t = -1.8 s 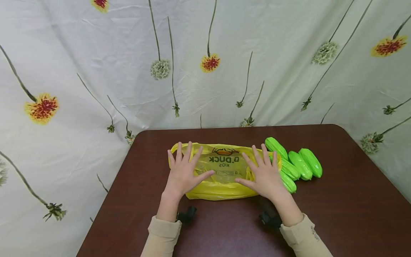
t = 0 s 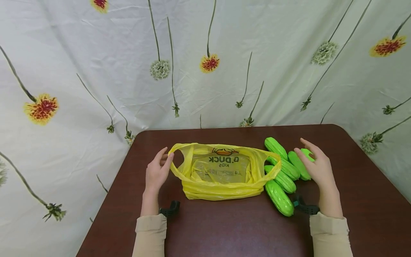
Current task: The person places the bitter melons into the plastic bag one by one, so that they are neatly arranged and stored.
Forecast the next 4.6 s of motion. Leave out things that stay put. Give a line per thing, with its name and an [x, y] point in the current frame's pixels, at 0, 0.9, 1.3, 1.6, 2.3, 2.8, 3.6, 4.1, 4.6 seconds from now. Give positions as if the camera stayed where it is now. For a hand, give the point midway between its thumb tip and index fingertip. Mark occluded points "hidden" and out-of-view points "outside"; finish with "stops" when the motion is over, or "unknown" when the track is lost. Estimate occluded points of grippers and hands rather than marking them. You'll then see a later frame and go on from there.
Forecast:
green toy bitter melon: [307, 156] [307, 156] [309, 162] [310, 162] [312, 158] [312, 153] [308, 145] [299, 143] [292, 143]
right hand: [290, 144] [308, 155] [306, 159] [306, 160] [309, 157] [308, 152] [305, 143] [296, 141] [288, 141]

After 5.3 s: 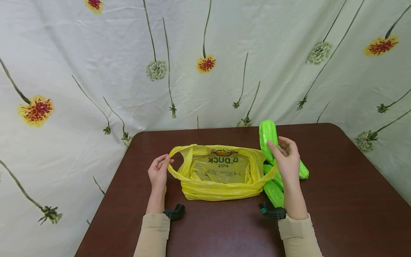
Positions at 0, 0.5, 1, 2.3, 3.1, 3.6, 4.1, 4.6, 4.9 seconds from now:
green toy bitter melon: [269, 140] [255, 141] [240, 143] [211, 159] [205, 165] [201, 170] stops
right hand: [266, 139] [251, 140] [236, 143] [206, 158] [200, 164] [197, 168] [196, 171] [195, 170] [199, 165]

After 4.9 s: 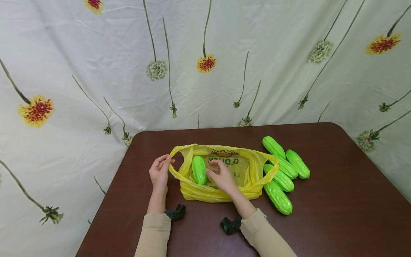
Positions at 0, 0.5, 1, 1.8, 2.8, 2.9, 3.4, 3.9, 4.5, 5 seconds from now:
right hand: [200, 165] [212, 154] [227, 147] [259, 142] [297, 149] [298, 150] [302, 153] [297, 155] [293, 159] [296, 157]

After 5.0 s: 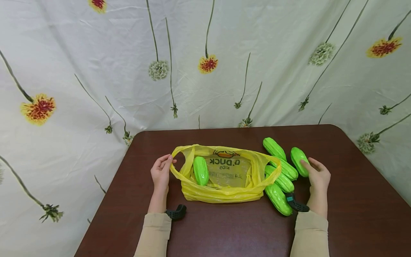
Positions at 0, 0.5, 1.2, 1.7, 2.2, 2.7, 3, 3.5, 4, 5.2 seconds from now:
green toy bitter melon: [300, 161] [300, 155] [295, 146] [284, 143] [274, 142] [258, 142] [249, 142] [235, 149] [227, 153] [217, 165]
right hand: [296, 158] [297, 151] [290, 143] [280, 140] [269, 139] [253, 140] [244, 141] [229, 146] [221, 150] [211, 160]

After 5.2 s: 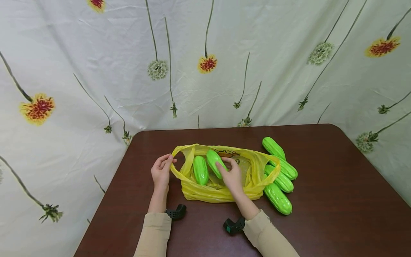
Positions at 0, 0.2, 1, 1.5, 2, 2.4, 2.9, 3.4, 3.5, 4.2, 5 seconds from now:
green toy bitter melon: [216, 164] [215, 166] [215, 171] [214, 173] [221, 173] stops
right hand: [211, 160] [210, 161] [209, 166] [210, 166] [219, 155] [235, 147] [263, 141] [283, 143] [285, 144] [288, 155] [280, 161]

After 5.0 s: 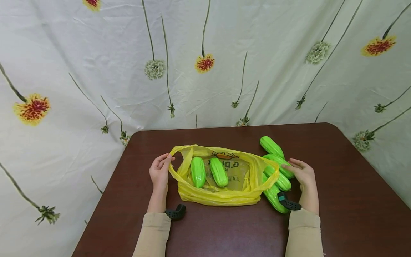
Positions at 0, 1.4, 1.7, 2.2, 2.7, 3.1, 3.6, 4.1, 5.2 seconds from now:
green toy bitter melon: [281, 166] [260, 144] [248, 146] [239, 153] [235, 159] [235, 161] [232, 165] [234, 163] [227, 165]
right hand: [278, 161] [258, 143] [247, 145] [236, 150] [232, 155] [231, 156] [229, 160] [230, 158] [225, 162]

